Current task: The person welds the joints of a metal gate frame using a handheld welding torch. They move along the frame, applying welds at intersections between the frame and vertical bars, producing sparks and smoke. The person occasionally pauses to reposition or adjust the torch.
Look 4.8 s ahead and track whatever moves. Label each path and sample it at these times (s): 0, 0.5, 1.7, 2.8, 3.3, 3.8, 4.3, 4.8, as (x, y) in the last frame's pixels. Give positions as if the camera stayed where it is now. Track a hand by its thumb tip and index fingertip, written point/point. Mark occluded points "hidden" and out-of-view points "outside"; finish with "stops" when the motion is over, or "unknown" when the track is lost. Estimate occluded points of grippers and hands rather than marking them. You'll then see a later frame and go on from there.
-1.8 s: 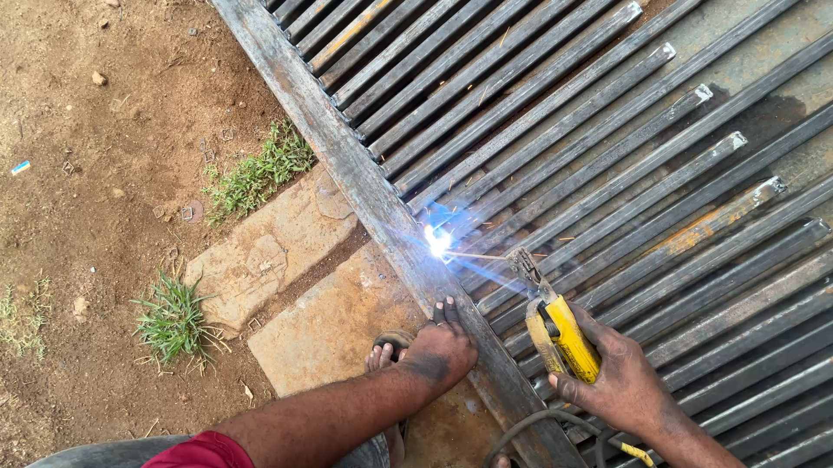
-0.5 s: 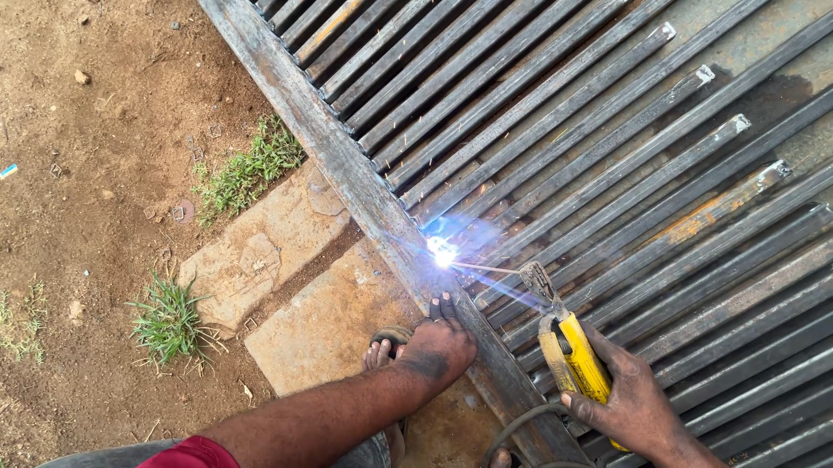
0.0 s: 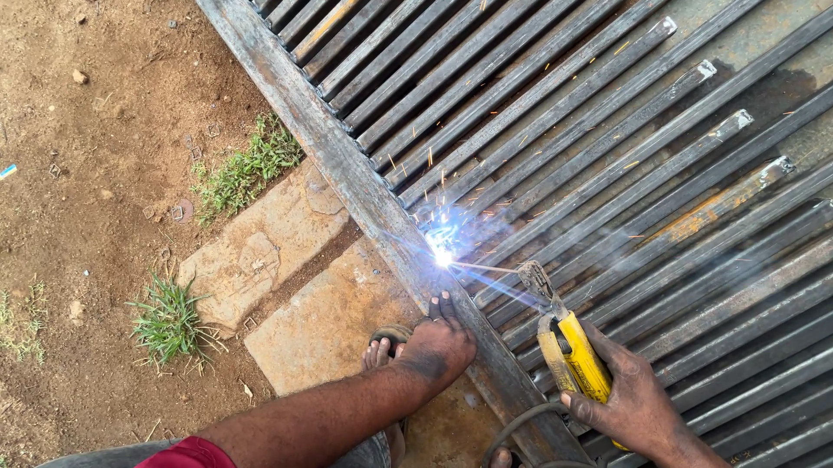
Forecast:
yellow welding torch (electrode holder): (570, 346) (576, 352) (578, 358) (586, 368) stops
left hand: (447, 349)/(455, 326) (458, 359)/(464, 334) (464, 381)/(471, 368) (464, 377)/(468, 368) (468, 377)/(471, 370) (463, 383)/(469, 373) (466, 380)/(470, 370) (469, 372)/(472, 368)
right hand: (553, 397)/(578, 318) (559, 401)/(584, 322) (562, 409)/(586, 328) (573, 429)/(595, 341) (575, 431)/(591, 341) stops

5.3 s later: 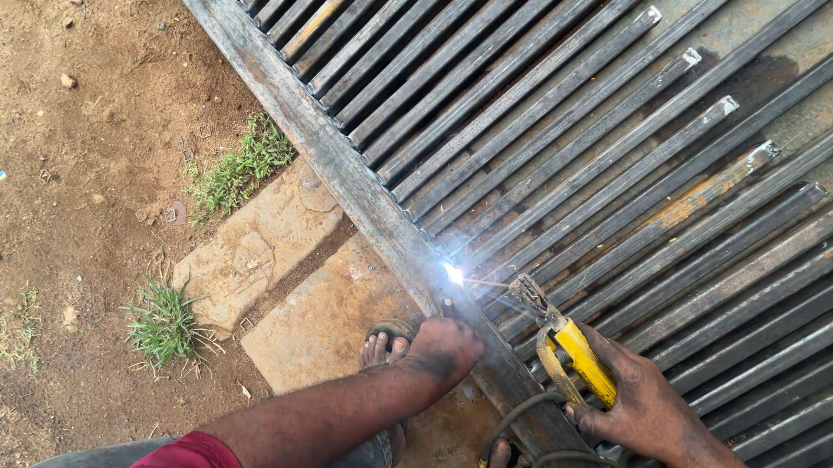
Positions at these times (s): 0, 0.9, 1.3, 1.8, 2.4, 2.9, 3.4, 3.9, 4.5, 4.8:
yellow welding torch (electrode holder): (571, 352) (594, 377) (581, 383) (579, 381) (573, 378) (573, 378) (571, 379) (571, 380) (568, 378) (565, 376)
left hand: (463, 353)/(466, 350) (457, 378)/(464, 363) (465, 389)/(463, 375) (471, 392)/(474, 380) (464, 381)/(465, 369) (465, 385)/(463, 379) (464, 393)/(462, 385) (465, 387)/(461, 380) (462, 384)/(462, 374) (459, 384)/(456, 377)
right hand: (560, 409)/(574, 321) (585, 438)/(604, 356) (574, 441)/(591, 362) (568, 434)/(584, 349) (562, 433)/(580, 345) (566, 435)/(579, 345) (566, 438)/(579, 350) (564, 437)/(579, 347) (559, 432)/(581, 351) (557, 434)/(577, 350)

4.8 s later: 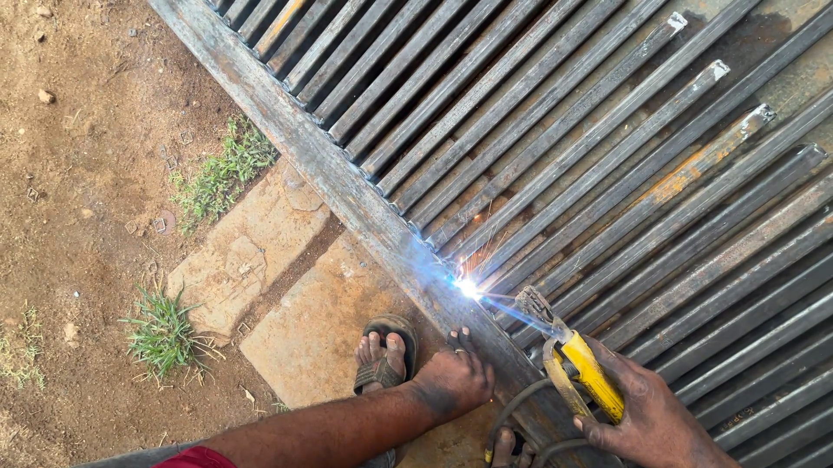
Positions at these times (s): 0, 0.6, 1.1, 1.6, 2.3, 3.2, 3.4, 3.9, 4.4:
yellow welding torch (electrode holder): (577, 364) (582, 372) (573, 370) (572, 376) (570, 376) (571, 380) (571, 380) (572, 381) (564, 384)
left hand: (472, 381)/(468, 375) (467, 374)/(463, 364) (464, 373)/(466, 361) (462, 372)/(458, 359) (458, 378)/(456, 369) (461, 378)/(469, 362) (461, 376)/(459, 367) (462, 377)/(459, 371) (469, 374)/(466, 369)
right hand: (573, 423)/(586, 336) (580, 431)/(591, 350) (564, 428)/(577, 342) (571, 434)/(579, 348) (563, 433)/(578, 350) (564, 435)/(576, 353) (562, 434)/(576, 352) (562, 436)/(576, 354) (563, 436)/(561, 351)

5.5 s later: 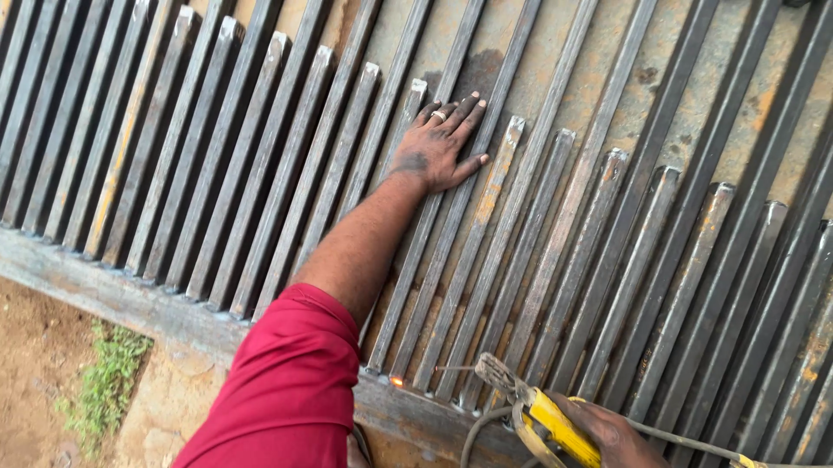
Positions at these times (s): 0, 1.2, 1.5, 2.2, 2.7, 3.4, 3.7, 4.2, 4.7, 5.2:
yellow welding torch (electrode holder): (547, 421) outside outside outside outside outside outside (526, 309) (482, 326) (439, 325)
left hand: (489, 152)/(483, 97) outside/(451, 450) outside outside outside outside outside (380, 342)/(378, 366) (426, 370)/(415, 386) (442, 378)/(433, 394)
right hand: (558, 441)/(554, 388) outside/(603, 461) outside/(594, 466) outside outside outside outside (540, 364)/(530, 299) (491, 376)/(479, 315) (457, 370)/(447, 307)

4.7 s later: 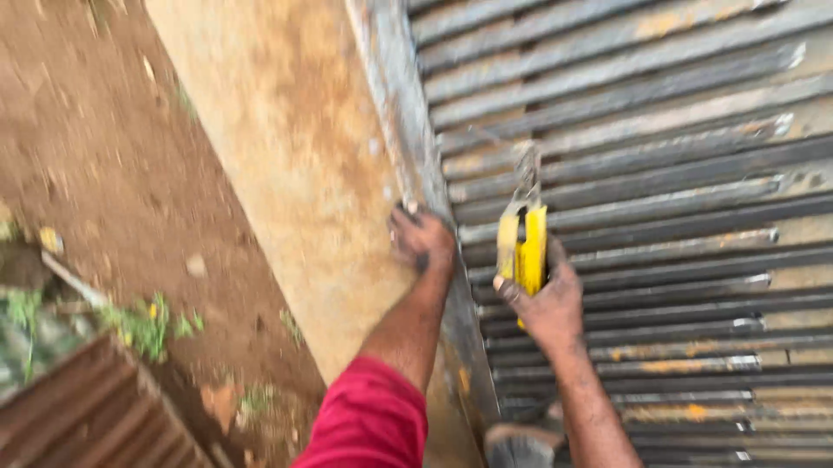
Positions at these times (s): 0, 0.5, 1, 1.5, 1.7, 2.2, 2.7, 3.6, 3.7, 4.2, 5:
yellow welding torch (electrode holder): (523, 243) (493, 204) (480, 202) (484, 204) (482, 203) (484, 203) (484, 204) (485, 205) (484, 205) (498, 216) (490, 218)
left hand: (415, 198)/(393, 196) (428, 222)/(405, 220) (431, 218)/(416, 218) (432, 216)/(413, 221) (432, 216)/(410, 220) (435, 215)/(414, 218) stops
right hand: (490, 276)/(527, 232) (467, 243)/(513, 198) (457, 244)/(499, 189) (460, 241)/(500, 191) (461, 241)/(500, 194) (460, 241)/(498, 199) (462, 242)/(502, 200) (462, 244)/(506, 200) (462, 243)/(508, 202) (469, 252)/(520, 205) (469, 257)/(510, 209)

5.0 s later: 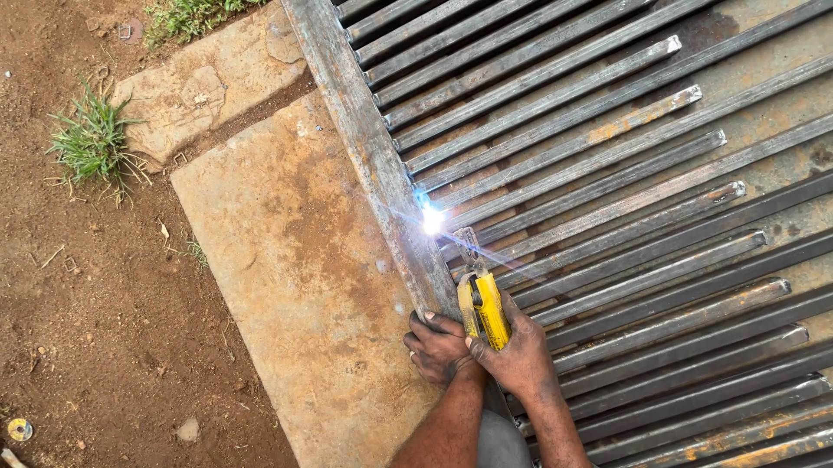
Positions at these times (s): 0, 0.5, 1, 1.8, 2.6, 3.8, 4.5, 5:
right hand: (470, 340)/(498, 291) (470, 339)/(500, 292) (471, 340)/(501, 292) (472, 341)/(498, 291) (469, 343)/(497, 293) (475, 356)/(504, 304) stops

